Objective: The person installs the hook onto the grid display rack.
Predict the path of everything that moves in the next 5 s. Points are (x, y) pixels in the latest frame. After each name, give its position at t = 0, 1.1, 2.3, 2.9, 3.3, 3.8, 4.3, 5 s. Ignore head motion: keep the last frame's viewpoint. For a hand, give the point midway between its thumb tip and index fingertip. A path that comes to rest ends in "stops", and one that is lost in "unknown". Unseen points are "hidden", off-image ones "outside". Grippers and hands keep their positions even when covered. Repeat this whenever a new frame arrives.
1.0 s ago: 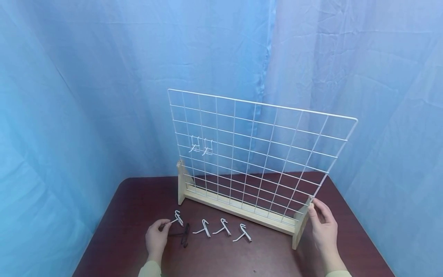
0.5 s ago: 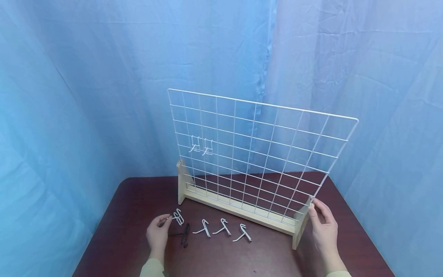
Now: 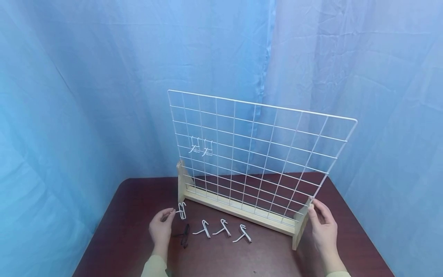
white wire hook: (181, 211) (198, 195) (217, 178) (220, 168) (222, 162) (222, 155) stops
left hand: (177, 209) (194, 193) (212, 178) (215, 167) (216, 162) (217, 154) (217, 150) (222, 152)

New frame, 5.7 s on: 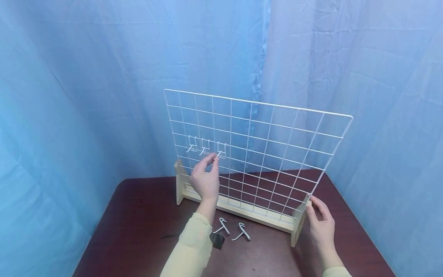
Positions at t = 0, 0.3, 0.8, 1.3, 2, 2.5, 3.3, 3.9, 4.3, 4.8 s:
left hand: (219, 155) (220, 158) (217, 170) (213, 182) (202, 198) (194, 212) (202, 226) stops

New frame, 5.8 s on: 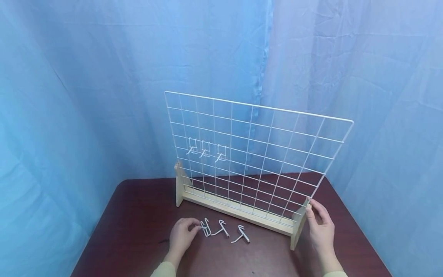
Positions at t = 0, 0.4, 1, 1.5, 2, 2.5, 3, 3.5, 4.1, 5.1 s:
white wire hook: (206, 227) (205, 229) (206, 230) (209, 227) (216, 218) (220, 209) (225, 197) (231, 183) (235, 172) (236, 157)
left hand: (205, 224) (206, 222) (210, 222) (212, 220) (218, 212) (221, 204) (224, 194) (228, 181) (233, 170) (235, 155)

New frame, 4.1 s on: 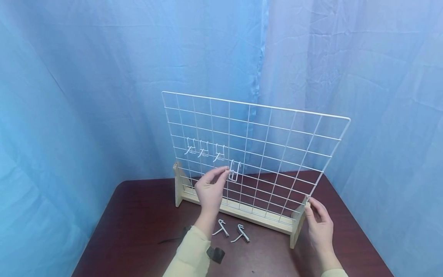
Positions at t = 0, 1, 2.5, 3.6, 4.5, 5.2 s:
white wire hook: (234, 171) (234, 156) (236, 158) stops
left hand: (231, 169) (233, 154) (234, 166) (224, 194) (218, 214) (219, 220)

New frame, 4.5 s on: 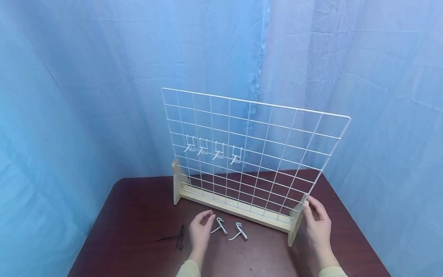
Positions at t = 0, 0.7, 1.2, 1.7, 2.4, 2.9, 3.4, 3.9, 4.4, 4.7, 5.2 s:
white wire hook: (220, 226) (220, 226) (220, 226) (220, 226) (220, 226) (220, 226) (221, 227) (222, 227) (222, 229) (221, 228) (225, 218)
left hand: (217, 212) (218, 219) (219, 223) (221, 227) (221, 228) (220, 228) (219, 227) (221, 225) (223, 222) (224, 222) (227, 214)

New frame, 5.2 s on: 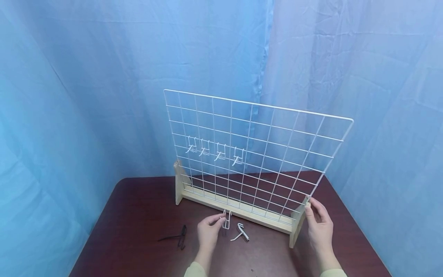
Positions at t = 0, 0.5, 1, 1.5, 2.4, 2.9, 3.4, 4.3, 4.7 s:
white wire hook: (226, 219) (228, 206) (219, 191) (211, 178) (207, 168) (209, 169) stops
left hand: (228, 215) (228, 200) (219, 187) (210, 175) (207, 166) (208, 167) (207, 172) (211, 190) (215, 201)

